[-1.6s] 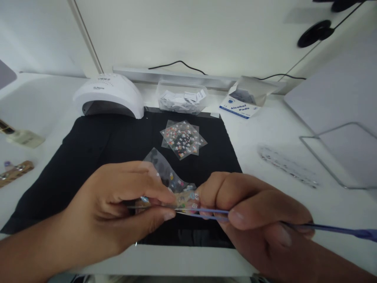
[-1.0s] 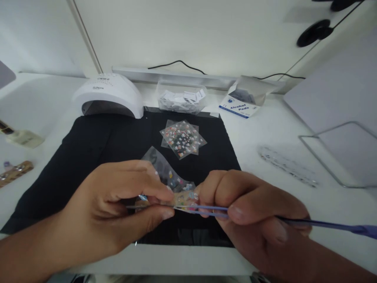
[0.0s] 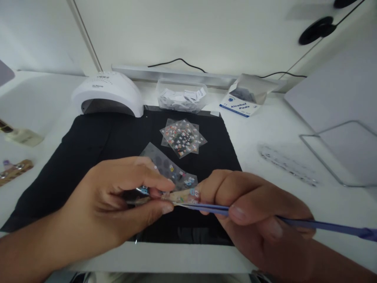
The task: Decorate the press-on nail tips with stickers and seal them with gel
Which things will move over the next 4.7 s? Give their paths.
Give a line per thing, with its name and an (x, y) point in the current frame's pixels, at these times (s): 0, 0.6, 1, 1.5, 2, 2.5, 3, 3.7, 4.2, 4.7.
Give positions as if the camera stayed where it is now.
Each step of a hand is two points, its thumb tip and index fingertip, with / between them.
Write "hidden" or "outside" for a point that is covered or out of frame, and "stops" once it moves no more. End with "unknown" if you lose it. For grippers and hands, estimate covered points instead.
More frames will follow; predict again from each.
purple tweezers: (276, 220) hidden (276, 218) (274, 219) (272, 217) (274, 218) (278, 207) (237, 183) (226, 175) (224, 176)
clear sheet of colorful nail stickers: (167, 178) (167, 175) (167, 174) (166, 173) (165, 171) (165, 169) (154, 155) (141, 140) (140, 147) (137, 146)
left hand: (168, 199)/(177, 194) (168, 198)/(179, 190) (169, 199)/(180, 190) (164, 198)/(176, 190) (165, 193)/(175, 179) (163, 190)/(178, 176) (147, 164)/(162, 151) (137, 142)/(139, 120) (136, 135)/(138, 115) (139, 163)/(146, 157)
right hand: (269, 221)/(235, 225) (279, 219)/(235, 219) (269, 221)/(231, 214) (264, 221)/(225, 213) (252, 212)/(218, 213) (251, 214)/(218, 216) (247, 195)/(230, 203) (209, 182)/(215, 180) (201, 173)/(211, 174) (198, 175)/(206, 174)

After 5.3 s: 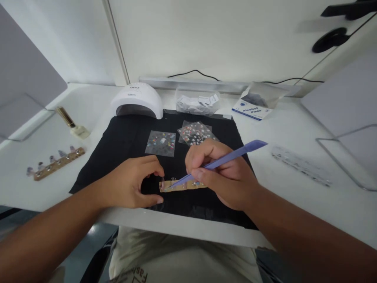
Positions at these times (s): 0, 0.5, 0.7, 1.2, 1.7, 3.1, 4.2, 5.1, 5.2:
purple tweezers: (218, 164) (192, 150) (189, 150) stops
left hand: (159, 196)/(162, 180) (162, 191)/(164, 180) (161, 191)/(164, 180) (160, 189)/(164, 181) stops
right hand: (192, 168)/(196, 170) (174, 159)/(178, 159) (172, 160)/(175, 158) (169, 160)/(172, 158) (170, 160)/(173, 157) (169, 160)/(171, 159) stops

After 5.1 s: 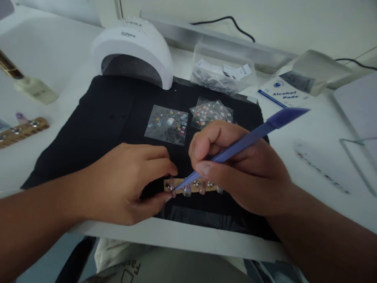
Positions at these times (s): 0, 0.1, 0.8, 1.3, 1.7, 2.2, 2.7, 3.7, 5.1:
purple tweezers: (239, 146) (239, 146) (241, 146) (239, 151) (237, 154) (234, 157) (238, 152) (236, 155) (233, 151)
left hand: (167, 189)/(176, 180) (168, 190)/(176, 180) (167, 197)/(172, 179) (173, 192)/(167, 185) (177, 192)/(170, 188) (160, 205)/(163, 189) (169, 200)/(171, 199) (168, 195)/(175, 201) (168, 196)/(175, 200)

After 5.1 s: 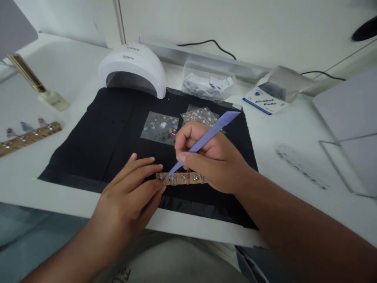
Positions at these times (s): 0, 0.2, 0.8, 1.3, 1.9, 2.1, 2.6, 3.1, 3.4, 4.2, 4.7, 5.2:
purple tweezers: (201, 143) (207, 139) (233, 131) (257, 117) (262, 117) (273, 113) (272, 115) (272, 116) (267, 118) (248, 128) (239, 131) (254, 135)
clear sheet of colorful nail stickers: (160, 128) (160, 128) (160, 128) (160, 128) (160, 128) (160, 128) (160, 128) (160, 128) (160, 128) (165, 129) (173, 129) (190, 113)
left hand: (158, 185)/(164, 187) (157, 183)/(164, 188) (158, 183)/(163, 185) (157, 183)/(163, 186) (157, 184)/(163, 186) (157, 183)/(163, 186) (156, 186)/(163, 188) (152, 189)/(155, 179) (140, 187)/(142, 174) (161, 143)/(170, 111) (165, 133)/(179, 115) (175, 138)/(194, 96)
right hand: (177, 153)/(180, 153) (182, 148)/(185, 147) (201, 140)/(209, 137) (226, 123)/(235, 117) (228, 123)/(239, 117) (235, 120)/(246, 114) (236, 118)/(247, 114) (233, 119)/(247, 115) (229, 114)/(232, 121) (230, 121)/(220, 117) (227, 128)/(213, 128) (243, 138)/(227, 130)

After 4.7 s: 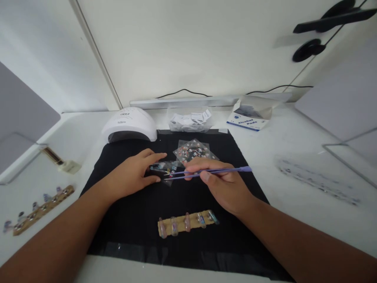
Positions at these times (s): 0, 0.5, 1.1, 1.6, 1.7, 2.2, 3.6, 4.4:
purple tweezers: (208, 172) (212, 180) (214, 184) (218, 188) (219, 192) (219, 192) (224, 185) (224, 188)
clear sheet of colorful nail stickers: (163, 170) (165, 164) (168, 169) (168, 175) (168, 177) (170, 178) (173, 179) (176, 184)
left hand: (157, 175)/(167, 155) (162, 182)/(170, 144) (163, 179)/(166, 155) (162, 182)/(166, 164) (163, 182)/(166, 165) (164, 184)/(167, 161) (162, 182)/(166, 164) (167, 189)/(172, 174)
right hand: (198, 171)/(187, 172) (207, 183)/(191, 179) (208, 187)/(191, 181) (213, 193)/(195, 183) (213, 195)/(194, 185) (214, 196)/(195, 184) (221, 187)/(202, 176) (217, 191)/(198, 182)

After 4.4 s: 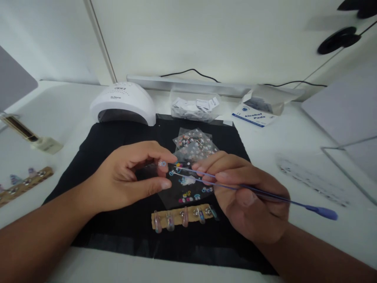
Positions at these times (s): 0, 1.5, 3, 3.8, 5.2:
purple tweezers: (254, 190) (261, 197) (264, 200) (268, 203) (271, 205)
left hand: (169, 181)/(179, 165) (167, 172)/(179, 161) (172, 178)/(179, 174) (173, 183)/(180, 181) (172, 181)/(184, 171)
right hand: (238, 191)/(217, 180) (239, 197)/(219, 184) (243, 201)/(219, 188) (251, 207)/(222, 197) (248, 207)/(223, 194)

